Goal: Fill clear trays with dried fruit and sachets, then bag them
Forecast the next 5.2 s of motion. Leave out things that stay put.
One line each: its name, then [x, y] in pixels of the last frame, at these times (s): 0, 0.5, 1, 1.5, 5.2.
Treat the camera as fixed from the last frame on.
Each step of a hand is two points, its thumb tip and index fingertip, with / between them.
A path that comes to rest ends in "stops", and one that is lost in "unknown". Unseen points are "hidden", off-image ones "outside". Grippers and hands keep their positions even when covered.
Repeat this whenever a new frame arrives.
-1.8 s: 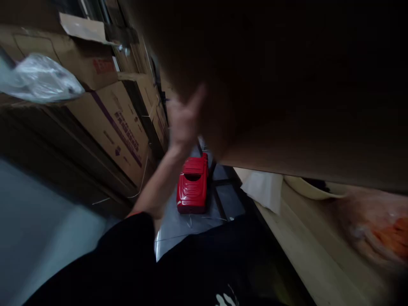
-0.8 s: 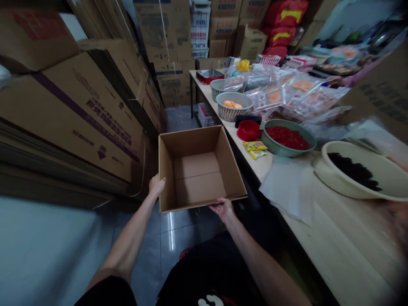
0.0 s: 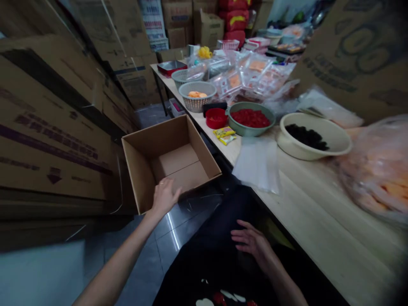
open cardboard box: [170, 162] [167, 157] [177, 154] stops
left hand: [179, 185]/[175, 177] [206, 183]/[204, 180] [272, 187]/[273, 184] [274, 183]/[276, 183] unknown
right hand: [242, 228]/[238, 221] [297, 297]/[287, 281] outside/[316, 304] outside [374, 274]/[373, 243]

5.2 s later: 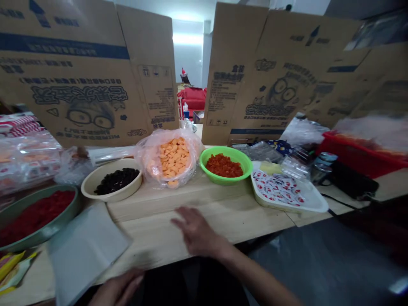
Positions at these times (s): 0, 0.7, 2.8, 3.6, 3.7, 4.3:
clear plastic tray: hidden [298, 164] [189, 218] stops
clear plastic tray: hidden hidden [198, 202] [151, 229] [136, 231] [142, 233]
clear plastic tray: hidden hidden [210, 199] [180, 223] [189, 218] [220, 212]
right hand: [186, 236]/[174, 222] [299, 174]/[297, 171] [209, 206]/[209, 192] [189, 222]/[186, 202] [192, 218]/[189, 200] [211, 209]/[214, 199]

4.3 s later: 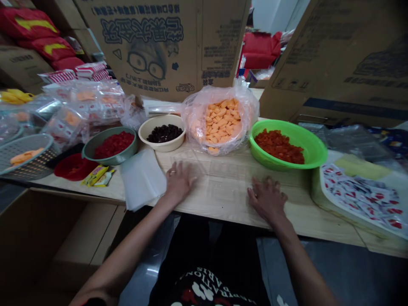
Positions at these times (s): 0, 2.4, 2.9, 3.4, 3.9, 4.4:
dark dried fruit piece: hidden hidden hidden [229, 166] [261, 172] [262, 179]
dark dried fruit piece: hidden hidden hidden [224, 168] [227, 173] [230, 179]
left hand: [193, 176]/[189, 166] [171, 131]/[169, 127] unknown
right hand: [251, 188]/[255, 178] [260, 265]/[245, 267] unknown

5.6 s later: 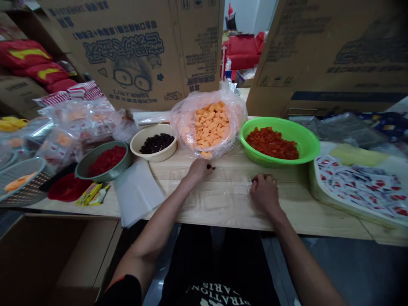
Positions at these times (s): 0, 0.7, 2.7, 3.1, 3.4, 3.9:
dark dried fruit piece: [209, 167] [222, 179] stops
dark dried fruit piece: [214, 167] [187, 175] hidden [199, 176] hidden hidden
handful of red-orange dried fruit: hidden hidden [258, 144] [279, 141] [211, 160] [182, 171]
left hand: [210, 169]/[211, 169] [192, 171]/[189, 172] [195, 179]/[198, 179] [199, 172]/[199, 172] [208, 159]/[208, 159] [178, 171]/[177, 171]
right hand: [255, 181]/[255, 181] [256, 181]/[256, 180] [255, 150]/[255, 147] [272, 135]/[275, 132] [210, 156]/[210, 152] [181, 169]/[183, 164]

